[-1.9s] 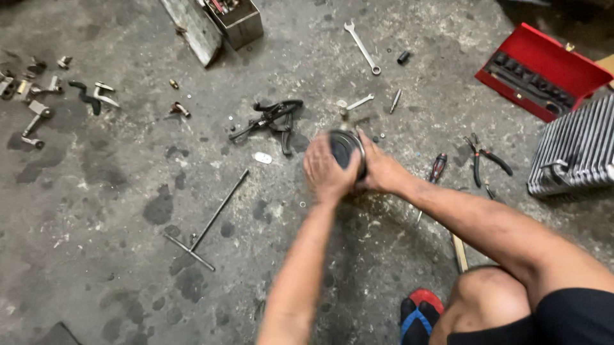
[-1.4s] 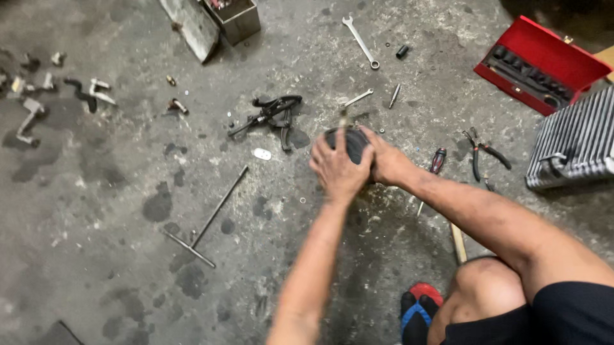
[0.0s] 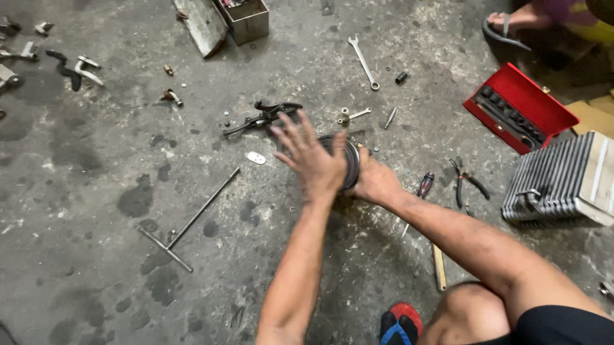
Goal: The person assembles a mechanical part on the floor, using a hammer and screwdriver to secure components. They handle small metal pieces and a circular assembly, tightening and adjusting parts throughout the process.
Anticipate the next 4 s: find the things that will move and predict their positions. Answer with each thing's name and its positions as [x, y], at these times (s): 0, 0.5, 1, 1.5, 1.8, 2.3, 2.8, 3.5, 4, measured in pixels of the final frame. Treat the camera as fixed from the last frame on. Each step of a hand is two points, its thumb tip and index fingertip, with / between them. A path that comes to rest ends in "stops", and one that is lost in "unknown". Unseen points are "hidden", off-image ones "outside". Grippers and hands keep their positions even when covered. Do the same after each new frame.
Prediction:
compressor with round black pulley: [345, 165] [341, 168] [340, 163] [341, 166] [344, 165] [341, 158] [341, 159] [343, 161] [332, 162]
left hand: [342, 133]/[300, 116] [358, 139]/[326, 107] [331, 130]/[314, 104] [338, 147]/[315, 129] [337, 146]/[315, 128] [335, 145]/[313, 127] [339, 144]/[318, 126] [339, 145]/[321, 125] [335, 176]/[316, 146]
right hand: [344, 191]/[363, 152] [341, 187]/[357, 145] [340, 189]/[361, 152] [342, 207]/[359, 151] [358, 265]/[345, 255] [337, 184]/[352, 165] [360, 146]/[362, 133] [343, 188]/[365, 154] [338, 201]/[363, 163]

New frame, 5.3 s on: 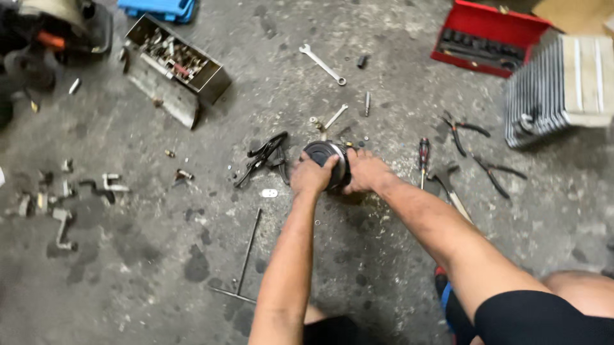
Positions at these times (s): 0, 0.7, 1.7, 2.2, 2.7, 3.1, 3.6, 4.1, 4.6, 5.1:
compressor with round black pulley: [327, 163] [326, 166] [320, 175] [339, 170] [331, 170] [340, 174] stops
short metal driver bit: [367, 103] [367, 103] [367, 103] [367, 103] [367, 103] [367, 103] [357, 98] [367, 118] [380, 143] [366, 157]
small metal nut: [366, 138] [366, 138] [366, 138] hidden hidden hidden hidden hidden hidden [357, 163]
left hand: [337, 160]/[298, 154] [323, 194]/[321, 148] [289, 187]/[298, 182] [315, 173]/[308, 172] [313, 180]/[307, 179] [324, 178]/[316, 176] [323, 173]/[315, 172] [321, 174]/[314, 172] [323, 171]/[316, 169] [327, 173]/[319, 171]
right hand: [347, 193]/[354, 156] [342, 197]/[343, 153] [345, 202]/[346, 159] [350, 202]/[357, 165] [341, 206]/[330, 172] [382, 198]/[357, 191] [362, 109]/[352, 106] [359, 140]/[359, 132] [373, 148]/[377, 148] [357, 168]/[356, 162]

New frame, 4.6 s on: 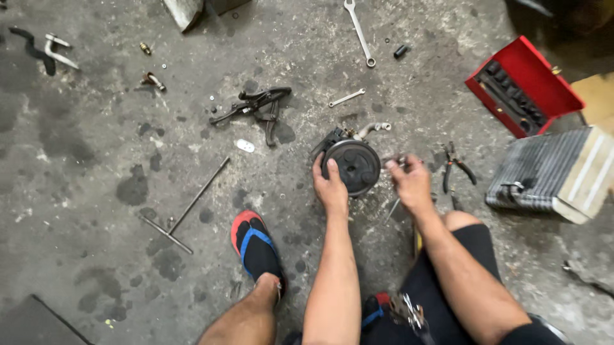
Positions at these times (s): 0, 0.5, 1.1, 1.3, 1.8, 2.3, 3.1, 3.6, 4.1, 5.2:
compressor with round black pulley: [350, 164] [349, 168] [356, 170] [356, 169] [359, 168] [357, 161] [357, 154] [356, 153] [354, 153] [343, 157]
short metal driver bit: [396, 160] [386, 173] [383, 177] [372, 175] [380, 173] hidden hidden hidden hidden hidden
left hand: [332, 160]/[323, 154] [333, 164]/[324, 156] [340, 164]/[330, 157] [342, 163]/[331, 156] [342, 160]/[331, 154] [344, 158]/[333, 151] [345, 154]/[334, 147] [344, 154]/[332, 148] [341, 155]/[330, 149] [301, 154]/[296, 147]
right hand: [389, 163]/[391, 163] [374, 179]/[374, 172] [371, 180]/[375, 174] [363, 180]/[370, 173] [377, 178]/[383, 166] [366, 186]/[367, 181] [361, 182]/[363, 175] [358, 180]/[362, 172] [351, 181]/[356, 175] [346, 166]/[347, 162]

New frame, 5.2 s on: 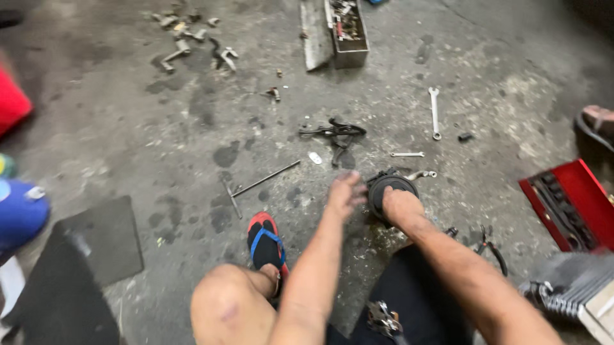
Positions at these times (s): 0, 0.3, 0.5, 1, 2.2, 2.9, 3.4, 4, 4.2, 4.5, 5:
compressor with round black pulley: [390, 191] [380, 187] [381, 187] [377, 185] [386, 193] [388, 198] [386, 197] stops
left hand: [360, 174]/[357, 171] [270, 143]/[255, 134] [207, 215]/[196, 208] [241, 317]/[248, 319] outside/[249, 328] outside/[247, 330] outside/[244, 332] [310, 226]/[308, 208] [364, 179]/[371, 163] [381, 173]/[384, 157] [336, 241]/[336, 219]
right hand: [391, 198]/[393, 196] [383, 195]/[385, 193] [385, 197]/[388, 192] [380, 194]/[381, 193] [390, 205]/[390, 202] [389, 214]/[393, 204] [388, 211]/[394, 199] [407, 256]/[417, 237] [409, 255]/[424, 238] [418, 326]/[436, 315] [396, 283]/[391, 273]

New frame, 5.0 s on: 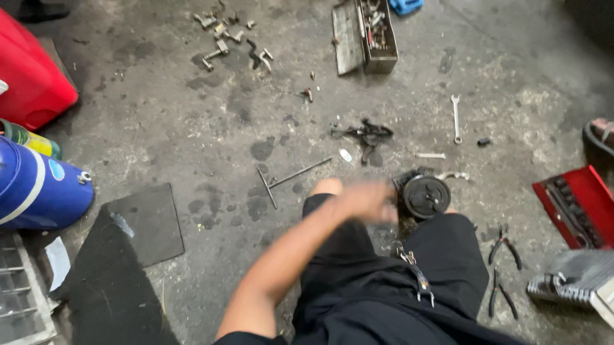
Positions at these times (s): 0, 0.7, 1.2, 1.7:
compressor with round black pulley: [424, 195] [424, 195] [424, 195] [412, 203]
left hand: [395, 220]/[392, 203] [318, 224]/[311, 212] [348, 267]/[346, 248] [382, 282]/[379, 260]
right hand: [445, 272]/[436, 266] [344, 267]/[341, 256] [412, 255]/[415, 245] [407, 230]/[415, 209]

